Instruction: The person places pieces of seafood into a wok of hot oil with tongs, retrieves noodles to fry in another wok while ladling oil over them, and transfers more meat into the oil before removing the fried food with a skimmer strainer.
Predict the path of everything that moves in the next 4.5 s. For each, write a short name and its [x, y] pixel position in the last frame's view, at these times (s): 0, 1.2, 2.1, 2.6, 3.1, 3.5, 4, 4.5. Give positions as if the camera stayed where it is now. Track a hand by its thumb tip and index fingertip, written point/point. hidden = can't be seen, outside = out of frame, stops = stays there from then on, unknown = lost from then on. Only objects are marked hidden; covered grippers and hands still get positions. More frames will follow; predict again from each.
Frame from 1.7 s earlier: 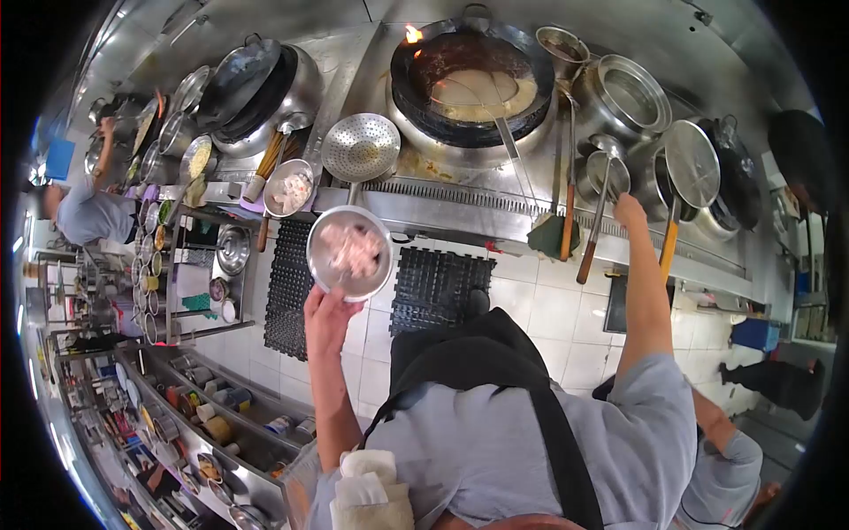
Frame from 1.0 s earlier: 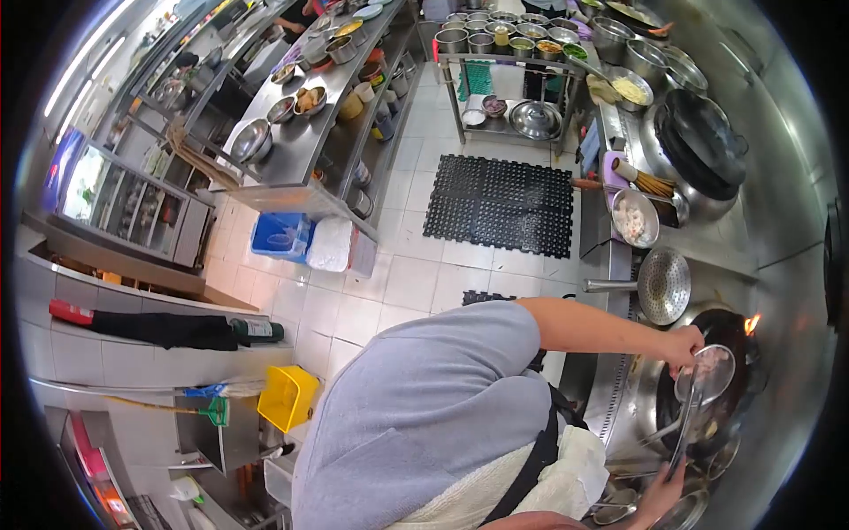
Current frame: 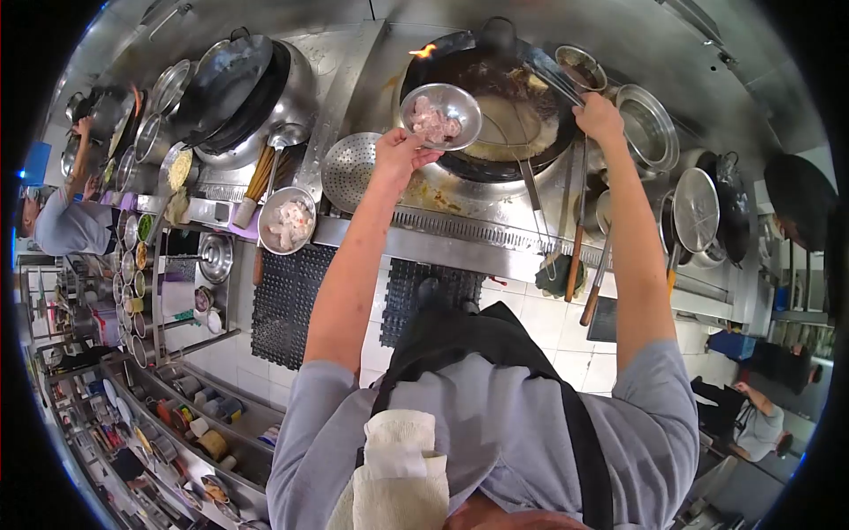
small steel bowl: [440, 117] [405, 210] [423, 200] [418, 193] [404, 173] [415, 150] [408, 137] [398, 132]
metal tongs: [557, 82] [562, 197] [479, 219] [488, 98] [458, 182] [459, 161] [495, 98] [452, 147]
raw pink seafood pieces: [434, 122] [398, 212] [415, 203] [414, 198] [393, 176] [404, 153] [403, 142] [384, 133]
left hand: [423, 133]/[417, 139] [385, 231]/[387, 234] [403, 216]/[404, 218] [401, 208]/[400, 212] [387, 195]/[391, 197] [398, 170]/[399, 176] [391, 152]/[389, 158] [384, 151]/[383, 159]
right hand: [577, 111]/[583, 101] [601, 235]/[602, 208] [529, 260]/[531, 231] [514, 121]/[526, 111] [511, 199]/[502, 177] [516, 177]/[511, 155] [527, 111]/[531, 100] [497, 169]/[495, 149]

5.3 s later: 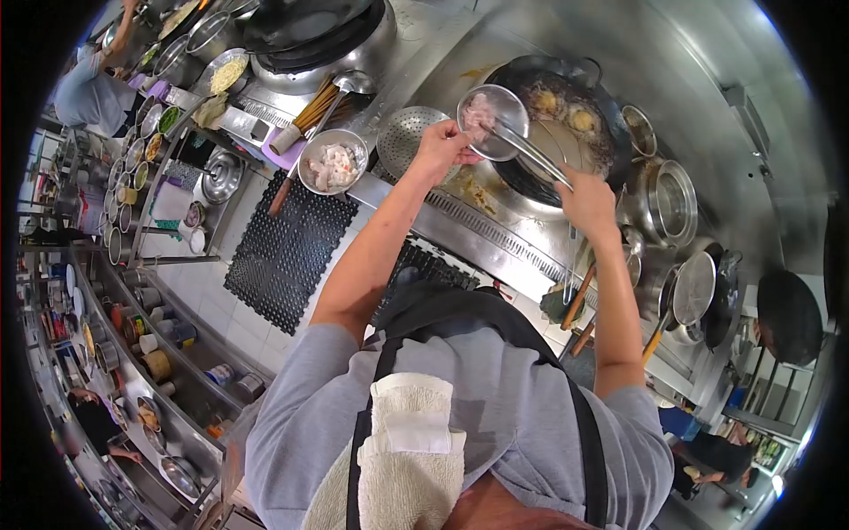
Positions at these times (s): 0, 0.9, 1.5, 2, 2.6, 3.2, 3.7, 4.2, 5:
small steel bowl: [492, 122] [484, 130] [504, 122] [479, 133] [406, 175] [252, 300] [188, 435] hidden hidden
metal tongs: [529, 152] [595, 126] [540, 163] [584, 137] hidden hidden hidden hidden [629, 300]
raw pink seafood pieces: [479, 118] [475, 136] [491, 127] [568, 107] hidden hidden hidden hidden hidden
left hand: [471, 132]/[467, 138] [463, 138]/[462, 145] [483, 132]/[478, 138] [456, 141]/[454, 147] [376, 203]/[379, 199] [252, 328]/[255, 325] [199, 441]/[198, 436] [265, 343]/[274, 338] [554, 325]/[558, 323]
right hand: [562, 186]/[564, 168] [610, 163]/[620, 152] [569, 198]/[572, 182] [594, 162]/[606, 154] [669, 288]/[678, 286] [548, 280]/[550, 287] [386, 322]/[392, 317] [435, 333]/[441, 322] [639, 353]/[658, 351]

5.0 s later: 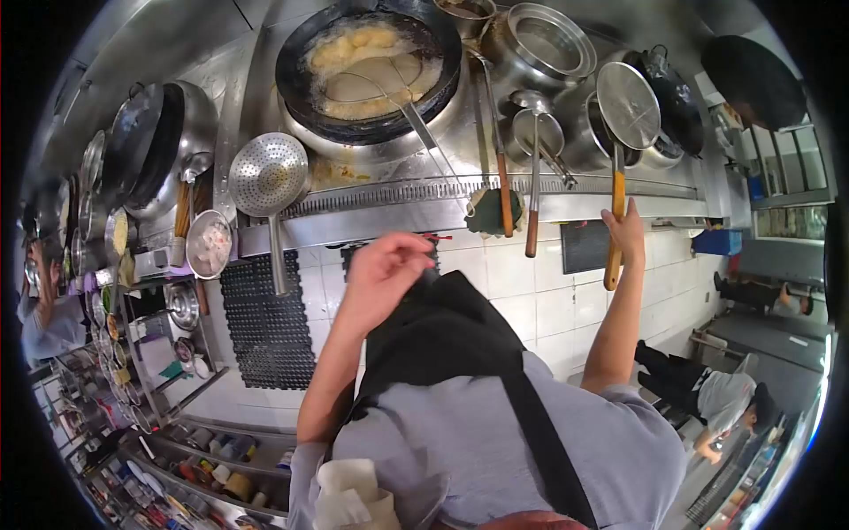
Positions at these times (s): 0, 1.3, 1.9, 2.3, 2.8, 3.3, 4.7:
wire skimmer with metal handle: [373, 79] [407, 38] [383, 78] [374, 83] [357, 83] [287, 78] outside
mesh strainer with wooden handle: [627, 105] [301, 55] [304, 56] [312, 44] [249, 72] [248, 161] [625, 108]
batch of fried meat strips: hidden [351, 89] [336, 93] [338, 91] [324, 93] [251, 100] [636, 108]
left hand: [423, 261]/[427, 255] [294, 226]/[271, 198] [314, 232]/[290, 204] [323, 221]/[300, 191] [284, 259]/[259, 232] [303, 297]/[303, 291] [588, 204]/[587, 195]
right hand: [607, 210]/[630, 194] [519, 102]/[506, 90] [477, 135]/[469, 132] [459, 141]/[460, 148] [467, 143]/[456, 138] [410, 186]/[396, 166] [545, 76]/[536, 57]

